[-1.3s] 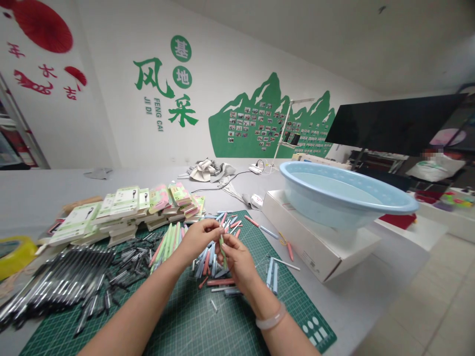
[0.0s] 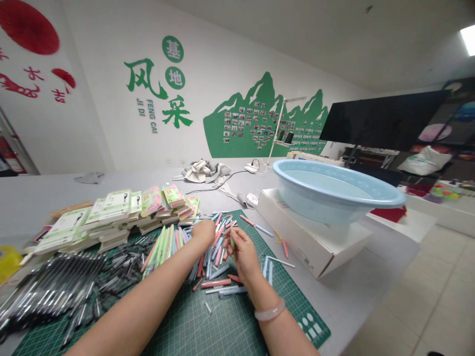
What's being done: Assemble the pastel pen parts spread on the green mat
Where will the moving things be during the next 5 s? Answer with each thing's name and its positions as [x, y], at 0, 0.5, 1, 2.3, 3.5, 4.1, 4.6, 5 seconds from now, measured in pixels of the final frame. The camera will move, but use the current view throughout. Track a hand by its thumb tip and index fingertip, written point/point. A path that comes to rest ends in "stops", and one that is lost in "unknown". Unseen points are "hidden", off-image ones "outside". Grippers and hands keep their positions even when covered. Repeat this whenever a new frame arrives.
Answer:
white pen refill: hidden [219, 215] [223, 227] [237, 221] [239, 218] [238, 219] [226, 223] [226, 224]
left hand: [212, 230]/[212, 231] [216, 212]/[217, 207] [220, 216]/[221, 212] [209, 229]/[210, 229] [199, 216]/[200, 218] [203, 217]/[205, 217] [220, 205]/[221, 204] [222, 207]/[222, 206]

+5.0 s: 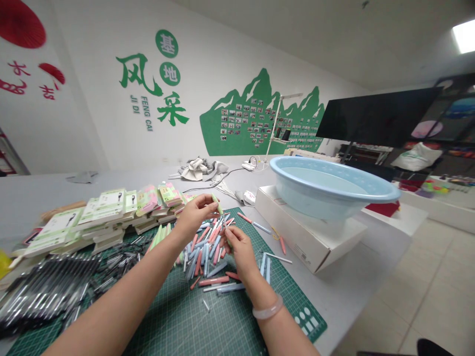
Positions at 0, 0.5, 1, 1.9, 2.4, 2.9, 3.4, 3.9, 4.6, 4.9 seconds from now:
green pen front barrel: [226, 239] [226, 238] [216, 242] [216, 251] [216, 253] [218, 265] [218, 261] stops
green pen rear barrel: [217, 204] [221, 218] [208, 224] [211, 231] stops
left hand: [219, 205]/[219, 204] [223, 218]/[223, 216] [210, 228]/[211, 226] [212, 235]/[217, 230] [217, 235]/[216, 232] [213, 235]/[217, 230] [211, 233]/[214, 225] stops
right hand: [228, 229]/[222, 235] [226, 231]/[221, 236] [210, 246]/[218, 243] [216, 237]/[211, 242] [216, 238]/[213, 244] [209, 248]/[219, 248] [213, 241]/[213, 238] [214, 238]/[208, 247] [219, 235]/[211, 245] [213, 241]/[211, 246]

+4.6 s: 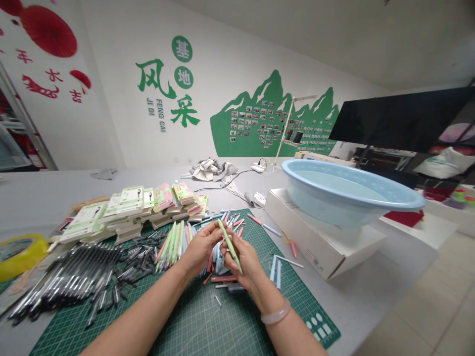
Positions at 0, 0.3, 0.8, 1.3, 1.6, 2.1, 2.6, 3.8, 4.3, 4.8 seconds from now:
green pen front barrel: [235, 259] [233, 258] [230, 257] [229, 254] [229, 255] [219, 242] [222, 241] [208, 250] [219, 258] [216, 256]
green pen rear barrel: [224, 232] [223, 230] [221, 230] [220, 229] [221, 228] [213, 229] [214, 230] [201, 225] [206, 228] [206, 230]
left hand: [224, 231]/[227, 226] [223, 229]/[227, 226] [223, 229]/[225, 225] [222, 229]/[223, 224] [223, 230]/[226, 225] [210, 220]/[213, 220] [211, 220]/[214, 223] [207, 228]/[207, 228] [208, 225]/[213, 224] [212, 230]/[205, 236]
right hand: [232, 234]/[225, 243] [227, 239]/[224, 244] [227, 239]/[222, 247] [225, 241]/[222, 245] [226, 239]/[221, 241] [223, 249]/[217, 235] [226, 249]/[220, 234] [210, 258]/[205, 252] [220, 249]/[206, 258] [214, 253]/[212, 252]

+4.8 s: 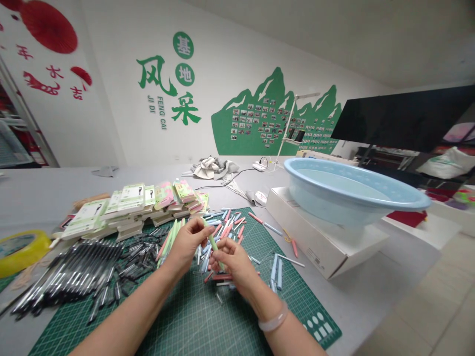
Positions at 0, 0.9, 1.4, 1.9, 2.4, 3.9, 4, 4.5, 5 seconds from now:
green pen front barrel: [217, 254] [218, 259] [218, 255] [217, 259] [216, 260] [220, 260] [220, 262] [224, 260] [228, 251]
green pen rear barrel: [207, 228] [207, 233] [205, 231] [204, 224] [200, 217] [179, 267] stops
white pen refill: hidden hidden hidden [210, 237] [207, 237] [209, 235] [205, 232] [186, 272] [182, 286]
left hand: [213, 228]/[206, 234] [213, 228]/[207, 234] [214, 227]/[205, 235] [210, 226]/[207, 229] [205, 221]/[204, 220] [207, 223]/[208, 223] [199, 218]/[200, 217] [201, 253]/[200, 254] [219, 264]/[225, 252]
right hand: [215, 251]/[213, 250] [217, 250]/[214, 246] [213, 256]/[214, 247] [212, 257]/[216, 256] [214, 249]/[205, 244] [217, 247]/[210, 241] [216, 249]/[209, 245] [223, 247]/[222, 237] [228, 243]/[229, 241]

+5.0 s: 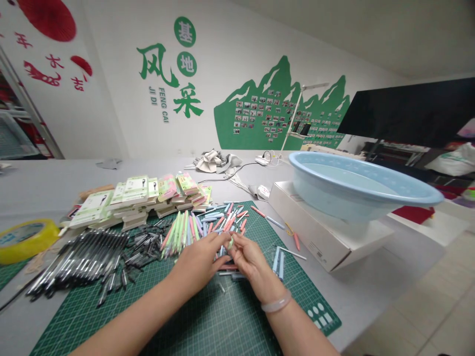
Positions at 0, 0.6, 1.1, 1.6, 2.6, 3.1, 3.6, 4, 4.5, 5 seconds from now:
green pen front barrel: [231, 242] [222, 236] [215, 232] [214, 236] [205, 231] [205, 226] [201, 236] [206, 229] [210, 227] [214, 225]
white pen refill: [187, 274] [184, 290] stops
small pen tip: hidden hidden hidden hidden hidden hidden [224, 234] [223, 234] [248, 220] [250, 220]
left hand: [222, 255]/[228, 243] [219, 223]/[220, 218] [216, 220]/[214, 214] [211, 217]/[209, 209] [208, 221]/[212, 218] [218, 242]/[219, 243] [209, 225]/[216, 216] [214, 233]/[218, 219] [205, 228]/[206, 228] [220, 243]/[221, 243]
right hand: [231, 234]/[232, 233] [224, 238]/[222, 236] [219, 240]/[215, 240] [219, 237]/[210, 240] [221, 242]/[216, 232] [219, 244]/[218, 234] [224, 237]/[225, 238] [224, 239]/[225, 237] [248, 221]/[248, 224] [251, 222]/[252, 222]

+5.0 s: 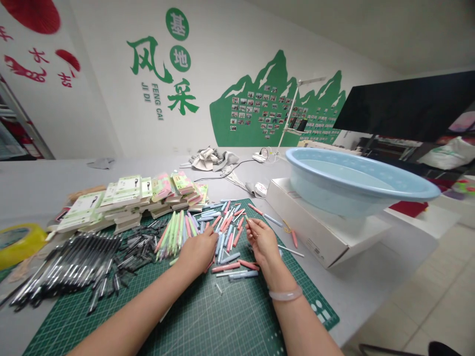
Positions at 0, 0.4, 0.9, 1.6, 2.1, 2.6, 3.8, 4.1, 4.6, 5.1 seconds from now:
small pen tip: [246, 219] [240, 222] [230, 225] [237, 226] [250, 217] [238, 223] [230, 226] stops
left hand: [216, 243]/[218, 243] [224, 227]/[227, 223] [231, 225]/[230, 225] [221, 221]/[219, 223] [228, 248]/[231, 249] [229, 227]/[231, 221] [229, 222]/[227, 220] [229, 223]/[229, 220] [229, 225]/[229, 223] [222, 218]/[226, 216]
right hand: [248, 221]/[249, 221] [241, 223]/[241, 223] [232, 229]/[229, 230] [240, 228]/[241, 227] [251, 220]/[252, 220] [242, 224]/[242, 225] [232, 229]/[234, 228] stops

